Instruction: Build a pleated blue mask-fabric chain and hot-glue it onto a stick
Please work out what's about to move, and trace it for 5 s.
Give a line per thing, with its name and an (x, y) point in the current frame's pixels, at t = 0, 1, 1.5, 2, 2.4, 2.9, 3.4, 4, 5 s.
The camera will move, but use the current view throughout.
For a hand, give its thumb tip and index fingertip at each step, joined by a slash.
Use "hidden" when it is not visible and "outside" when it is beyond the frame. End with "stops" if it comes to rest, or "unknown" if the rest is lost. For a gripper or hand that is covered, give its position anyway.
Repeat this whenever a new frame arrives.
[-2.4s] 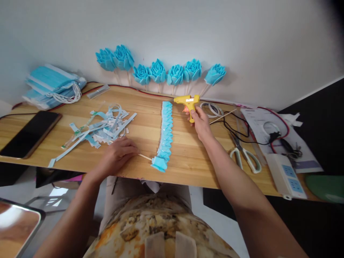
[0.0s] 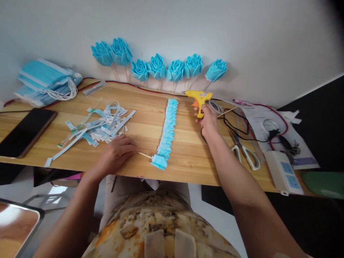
yellow hot glue gun: (200, 97) (186, 116) (196, 131) (192, 136) (204, 130) (189, 139) (195, 134) (191, 137) (200, 129)
right hand: (202, 102)/(199, 105) (191, 124)/(189, 122) (199, 139)/(196, 132) (197, 143)/(192, 136) (204, 139)/(199, 132) (194, 147)/(190, 138) (199, 143)/(195, 135) (194, 144)/(190, 137) (203, 137)/(199, 130)

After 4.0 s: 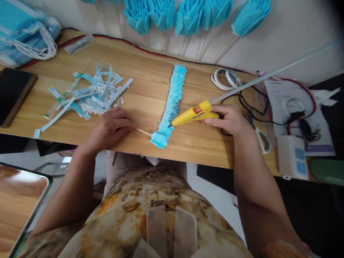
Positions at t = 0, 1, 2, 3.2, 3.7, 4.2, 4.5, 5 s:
yellow hot glue gun: (198, 113) (212, 104) (209, 101) (198, 115) (195, 115) (202, 111) (203, 109) (200, 111)
right hand: (202, 122)/(198, 113) (214, 114)/(209, 106) (212, 110)/(208, 103) (201, 124)/(198, 116) (201, 124)/(198, 116) (204, 121)/(202, 115) stops

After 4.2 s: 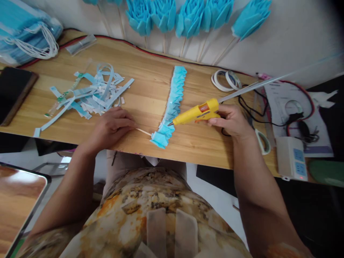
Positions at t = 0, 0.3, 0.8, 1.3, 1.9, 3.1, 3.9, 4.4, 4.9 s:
yellow hot glue gun: (203, 112) (203, 109) (200, 111) (206, 105) (208, 100) (209, 95) (211, 90) (204, 91) (214, 71)
right hand: (204, 121)/(202, 115) (206, 119)/(204, 113) (205, 120)/(203, 113) (209, 114)/(205, 107) (210, 110)/(208, 104) (210, 104)/(208, 98) (213, 100)/(210, 94) (208, 101)/(206, 93) (219, 82)/(215, 75)

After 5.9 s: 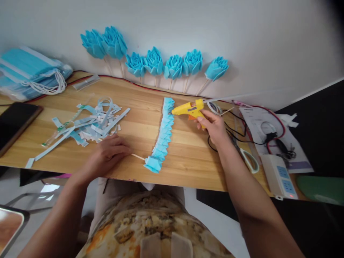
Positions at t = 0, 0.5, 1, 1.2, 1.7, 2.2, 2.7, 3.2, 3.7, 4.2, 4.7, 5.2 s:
yellow hot glue gun: (193, 109) (199, 105) (199, 106) (196, 106) (201, 104) (203, 103) (208, 99) (199, 105) (198, 107) (202, 104) (195, 104) (201, 100)
left hand: (127, 150)/(132, 154) (127, 150)/(132, 154) (127, 150)/(132, 154) (127, 150)/(132, 154) (126, 150)/(131, 153) (126, 150)/(131, 153) (127, 150)/(131, 153) (114, 153)/(121, 155) stops
right hand: (197, 117)/(195, 110) (203, 111)/(200, 111) (204, 109)/(200, 115) (202, 111)/(197, 115) (208, 107)/(205, 118) (210, 107)/(204, 115) (210, 107)/(208, 105) (205, 111)/(204, 107) (203, 114)/(201, 109) (207, 110)/(205, 107) (200, 113)/(199, 107) (204, 109)/(203, 104)

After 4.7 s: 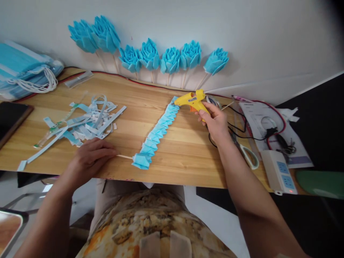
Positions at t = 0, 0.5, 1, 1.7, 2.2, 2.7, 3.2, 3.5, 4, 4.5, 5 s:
yellow hot glue gun: (193, 100) (199, 96) (197, 97) (200, 96) (199, 96) (203, 95) (205, 95) (206, 95) (216, 94) (208, 97) (206, 99)
left hand: (111, 153)/(118, 155) (111, 153)/(118, 155) (111, 153)/(118, 155) (110, 153)/(117, 155) (110, 153)/(118, 155) (110, 153)/(118, 155) (110, 153)/(118, 155) (112, 153)/(118, 155) (112, 153)/(117, 155) (114, 153)/(118, 156) (120, 152)/(126, 154)
right hand: (199, 110)/(198, 103) (203, 105)/(202, 100) (201, 106)/(200, 100) (204, 105)/(202, 100) (202, 105)/(202, 100) (204, 105)/(204, 100) (207, 103)/(207, 100) (209, 102)/(208, 101) (217, 99)/(213, 104) (212, 103)/(210, 105) (212, 105)/(209, 106)

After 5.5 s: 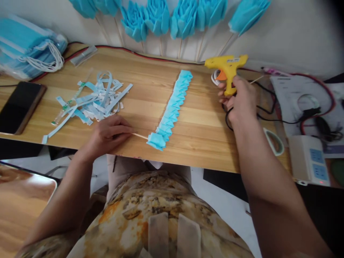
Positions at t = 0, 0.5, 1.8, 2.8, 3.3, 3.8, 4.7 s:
yellow hot glue gun: (228, 67) (216, 81) stops
pleated blue fabric chain on a wooden stick: (173, 110) (172, 112) (172, 106) (169, 115) (169, 117) (170, 115) (172, 110)

